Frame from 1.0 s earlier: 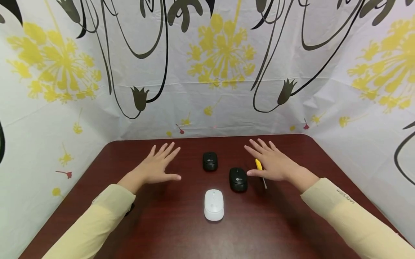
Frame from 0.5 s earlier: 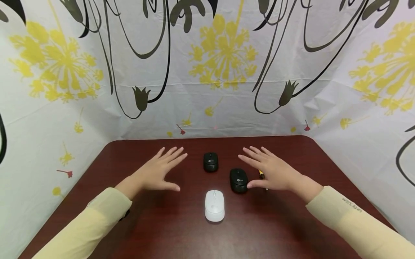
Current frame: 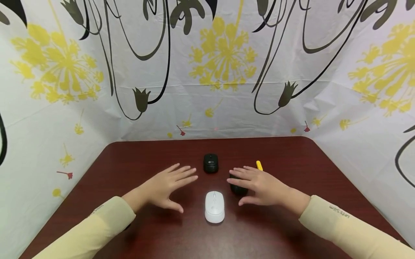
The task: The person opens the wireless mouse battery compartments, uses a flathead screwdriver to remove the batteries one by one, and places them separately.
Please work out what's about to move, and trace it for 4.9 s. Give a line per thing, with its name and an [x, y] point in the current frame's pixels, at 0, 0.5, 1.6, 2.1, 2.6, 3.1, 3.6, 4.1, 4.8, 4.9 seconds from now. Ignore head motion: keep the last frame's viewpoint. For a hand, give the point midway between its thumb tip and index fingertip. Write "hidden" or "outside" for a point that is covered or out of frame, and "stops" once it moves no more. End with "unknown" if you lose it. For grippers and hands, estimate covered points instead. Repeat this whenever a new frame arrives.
white wireless mouse: [215, 207] [215, 207] [215, 208] [214, 208] [214, 206] [214, 204] [214, 202] [215, 193] stops
left hand: [194, 194] [202, 209] [212, 213] [212, 211] [212, 208] [212, 204] [212, 201] [214, 191] [214, 183] [214, 184]
right hand: [238, 193] [232, 208] [227, 213] [225, 212] [225, 210] [225, 205] [225, 201] [224, 191] [226, 184] [226, 184]

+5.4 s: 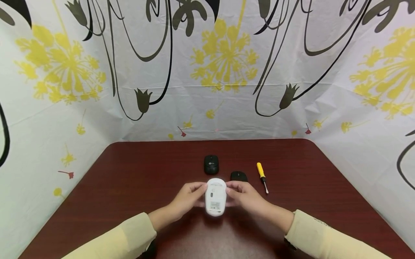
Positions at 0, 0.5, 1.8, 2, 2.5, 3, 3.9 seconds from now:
left hand: [213, 186] [217, 197] [215, 200] stops

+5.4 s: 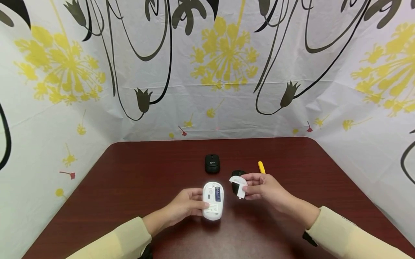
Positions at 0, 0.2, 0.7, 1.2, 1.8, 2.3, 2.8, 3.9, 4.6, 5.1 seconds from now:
white battery cover: [241, 183] [242, 189] [244, 201] [245, 207] [245, 209] stops
right hand: [245, 184] [246, 190] [247, 201] [248, 209] [250, 211] [250, 212] [251, 212] [254, 196] [266, 164] [267, 163]

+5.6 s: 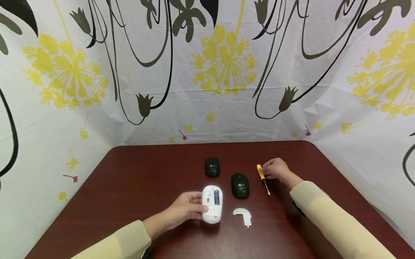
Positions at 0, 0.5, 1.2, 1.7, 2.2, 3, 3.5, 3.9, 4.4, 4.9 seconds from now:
yellow-handled flathead screwdriver: [263, 177] [263, 177] [263, 176] [264, 171] [265, 170] [252, 168] [245, 166] [239, 165] [230, 166] [225, 171]
right hand: [266, 170] [265, 172] [264, 172] [267, 165] [269, 163] [255, 159] [248, 158] [244, 156] [236, 158] [230, 165]

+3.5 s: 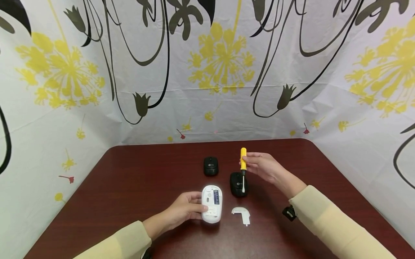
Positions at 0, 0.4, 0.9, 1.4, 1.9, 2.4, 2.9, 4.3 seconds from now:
yellow-handled flathead screwdriver: [243, 165] [237, 164] [228, 165] [223, 170] [219, 178] [216, 185] [217, 181] [225, 167]
right hand: [247, 157] [242, 155] [234, 157] [228, 165] [223, 177] [219, 187] [221, 183] [231, 160]

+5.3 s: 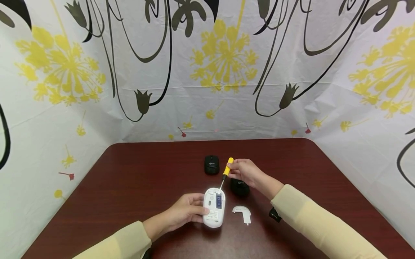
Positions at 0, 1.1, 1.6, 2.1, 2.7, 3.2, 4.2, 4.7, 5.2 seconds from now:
white wireless mouse: [214, 208] [212, 203] [211, 203] [212, 206] [213, 207] [213, 208] [209, 197] stops
yellow-handled flathead screwdriver: [226, 171] [226, 165] [226, 165] [228, 167] [226, 171] [225, 174] [230, 162] [227, 158] [220, 167]
left hand: [214, 206] [212, 202] [211, 202] [213, 204] [213, 205] [213, 206] [210, 197] stops
right hand: [231, 165] [231, 158] [231, 159] [233, 159] [231, 165] [230, 167] [235, 156] [234, 150] [224, 161]

